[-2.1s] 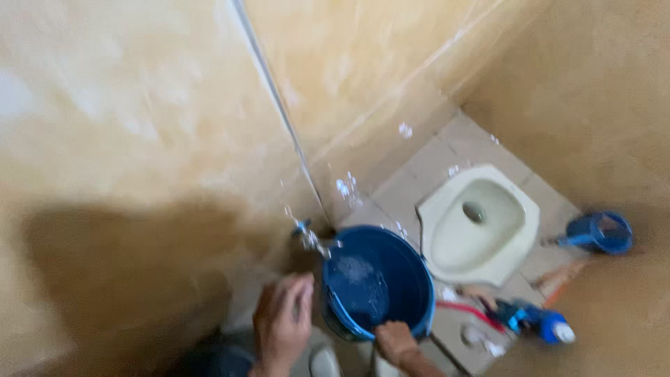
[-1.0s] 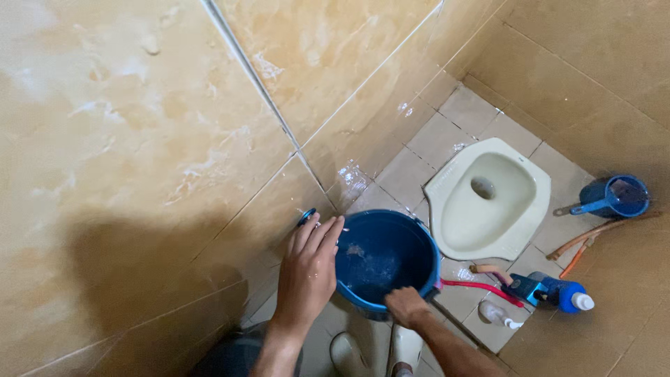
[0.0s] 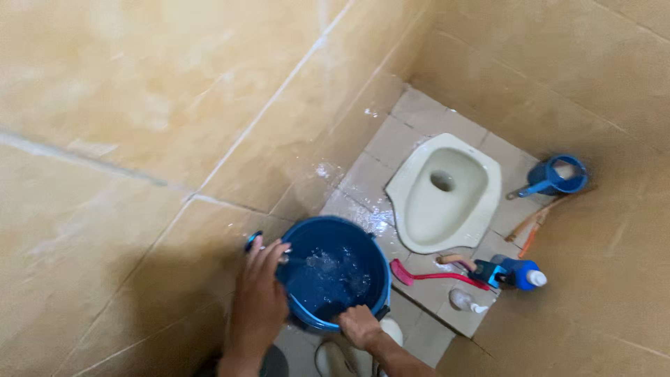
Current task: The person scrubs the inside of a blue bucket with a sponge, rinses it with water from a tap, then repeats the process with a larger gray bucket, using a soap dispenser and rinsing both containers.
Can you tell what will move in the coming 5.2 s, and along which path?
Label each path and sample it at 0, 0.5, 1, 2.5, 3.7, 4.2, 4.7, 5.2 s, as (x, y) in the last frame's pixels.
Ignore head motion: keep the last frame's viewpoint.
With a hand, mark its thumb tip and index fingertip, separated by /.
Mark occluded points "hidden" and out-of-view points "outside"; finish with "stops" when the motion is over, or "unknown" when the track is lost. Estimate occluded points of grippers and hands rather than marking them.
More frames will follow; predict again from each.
blue plastic bucket: (332, 274) (395, 273) (420, 236) (430, 130) stops
large gray bucket: (267, 364) (267, 364) (267, 364) (267, 364) outside outside outside outside
chrome tap lever: (268, 254) (242, 299) stops
left hand: (271, 276)/(281, 246) (266, 341)/(265, 311) (312, 331)/(314, 320) outside/(297, 374) outside outside/(394, 353) (436, 297)/(425, 276) (402, 273)/(411, 265)
right hand: (350, 329)/(347, 327) (416, 280)/(422, 277) (488, 242)/(474, 241) (420, 235)/(419, 209) (385, 364)/(384, 357) (442, 366)/(461, 363) outside/(571, 336) outside/(552, 357)

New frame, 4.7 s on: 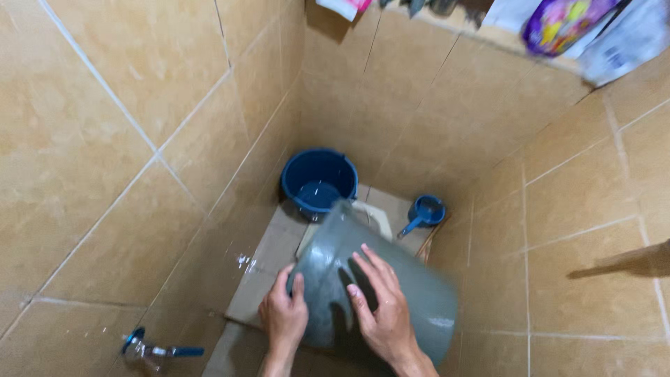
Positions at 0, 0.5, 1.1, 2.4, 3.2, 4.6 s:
large gray bucket: (372, 288) (370, 232) (267, 296) (259, 299) (263, 284) (322, 314)
clear soap pump bottle: (371, 321) (371, 321) (371, 321) (371, 321) (369, 328) (437, 318)
left hand: (301, 277)/(295, 267) (281, 272)/(290, 268) (300, 358)/(298, 336) (237, 360)/(245, 350) (250, 337)/(257, 312) (253, 311)/(259, 313)
right hand: (351, 289)/(357, 257) (348, 292)/(345, 270) (313, 331)/(303, 330) (307, 353)/(304, 342) (369, 333)/(372, 340) (465, 326)/(465, 328)

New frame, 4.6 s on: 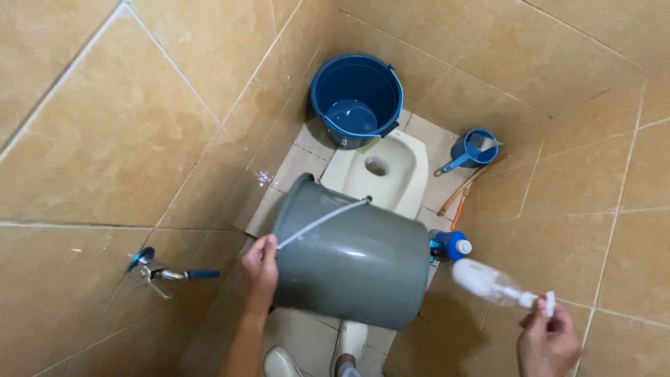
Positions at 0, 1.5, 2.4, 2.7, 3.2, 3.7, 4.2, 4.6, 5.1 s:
large gray bucket: (351, 254) (340, 238) (301, 239) (288, 220) stops
clear soap pump bottle: (494, 285) (486, 304) (408, 315) (403, 313) (354, 305) (353, 295) (332, 319) (348, 306) (347, 305)
red toilet brush: (390, 285) (390, 285) (390, 285) (390, 285) (390, 285) (390, 285) (393, 279) (404, 261) (398, 277)
left hand: (273, 241)/(279, 244) (271, 253)/(276, 262) (299, 278)/(305, 273) (282, 283)/(285, 274) (354, 324)/(350, 287) (353, 317)/(346, 292) (341, 336)/(333, 314) (351, 321)/(333, 300) (348, 313)/(333, 291)
right hand: (533, 302)/(530, 303) (509, 306)/(519, 303) (425, 325)/(431, 319) (416, 325)/(423, 320) (363, 310)/(368, 311) (397, 298)/(398, 278) (411, 286)/(414, 281) (419, 293)/(431, 276) (355, 341)/(351, 304)

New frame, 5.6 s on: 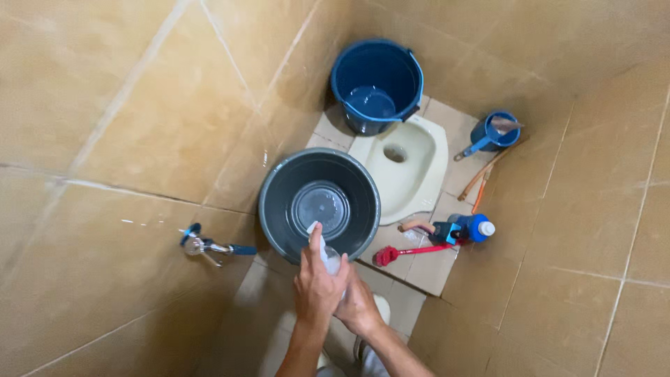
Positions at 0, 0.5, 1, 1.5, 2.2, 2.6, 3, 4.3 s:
clear soap pump bottle: (329, 260) (305, 299) (352, 313) outside outside (328, 320) (344, 318) (318, 299)
left hand: (346, 258)/(312, 222) (318, 321)/(257, 258) outside/(97, 374) outside outside (330, 356)/(263, 281) (379, 363)/(325, 293) (348, 321)/(317, 288)
right hand: (323, 298)/(335, 264) (303, 321)/(317, 275) (324, 362)/(353, 289) outside outside (310, 354)/(329, 293) (383, 260)/(320, 281) (332, 247)/(310, 281)

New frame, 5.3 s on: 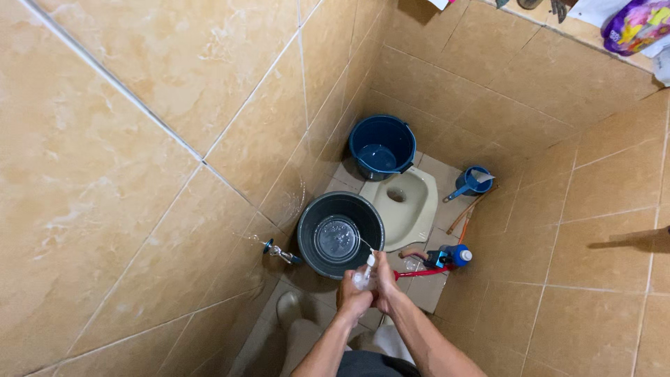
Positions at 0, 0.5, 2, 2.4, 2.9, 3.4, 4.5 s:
clear soap pump bottle: (362, 276) (364, 276) (351, 270) (349, 273) (346, 279) (345, 269) (334, 276)
left hand: (376, 291)/(363, 274) (376, 289)/(364, 270) (372, 274)/(340, 247) (369, 273)/(335, 245) (348, 260)/(331, 249) (363, 267)/(340, 245) (353, 272)/(325, 254)
right hand: (377, 250)/(359, 267) (378, 248)/(360, 264) (353, 293)/(368, 277) (349, 293)/(363, 273) (335, 301)/(355, 276) (341, 290)/(360, 272) (330, 300)/(347, 279)

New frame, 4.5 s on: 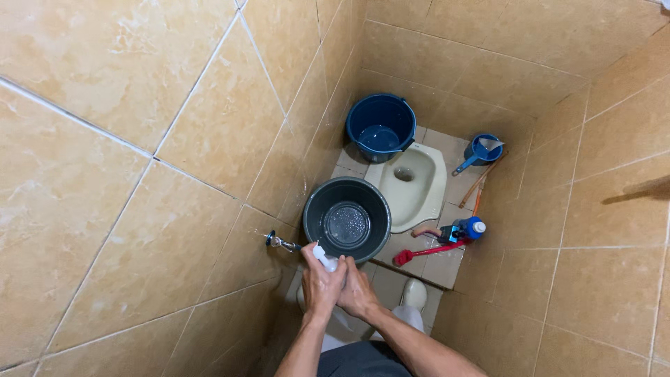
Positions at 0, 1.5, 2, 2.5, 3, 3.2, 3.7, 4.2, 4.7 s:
large gray bucket: (347, 220) (347, 220) (347, 220) (347, 220) (347, 220) (347, 220) (350, 228) (354, 232) (350, 237)
clear soap pump bottle: (328, 262) (333, 270) (397, 270) (437, 271) (435, 265) (434, 265) (434, 265) (434, 265) hidden
orange and pink sponge: (426, 230) (426, 230) (426, 230) (426, 230) (426, 230) (426, 230) (412, 236) (376, 213) (345, 236)
left hand: (344, 257)/(315, 241) (329, 246)/(317, 242) (405, 273)/(381, 244) (368, 289)/(363, 277) (369, 278)/(365, 273) (358, 278)/(357, 275) (334, 276)/(335, 273) (348, 266)/(351, 262) (348, 263)/(342, 261)
right hand: (325, 286)/(341, 264) (325, 290)/(340, 261) (396, 288)/(406, 264) (435, 267)/(437, 276) (429, 265)/(435, 268) (412, 260)/(420, 263) (411, 239)/(411, 233) (383, 217)/(383, 206) (357, 246)/(346, 238)

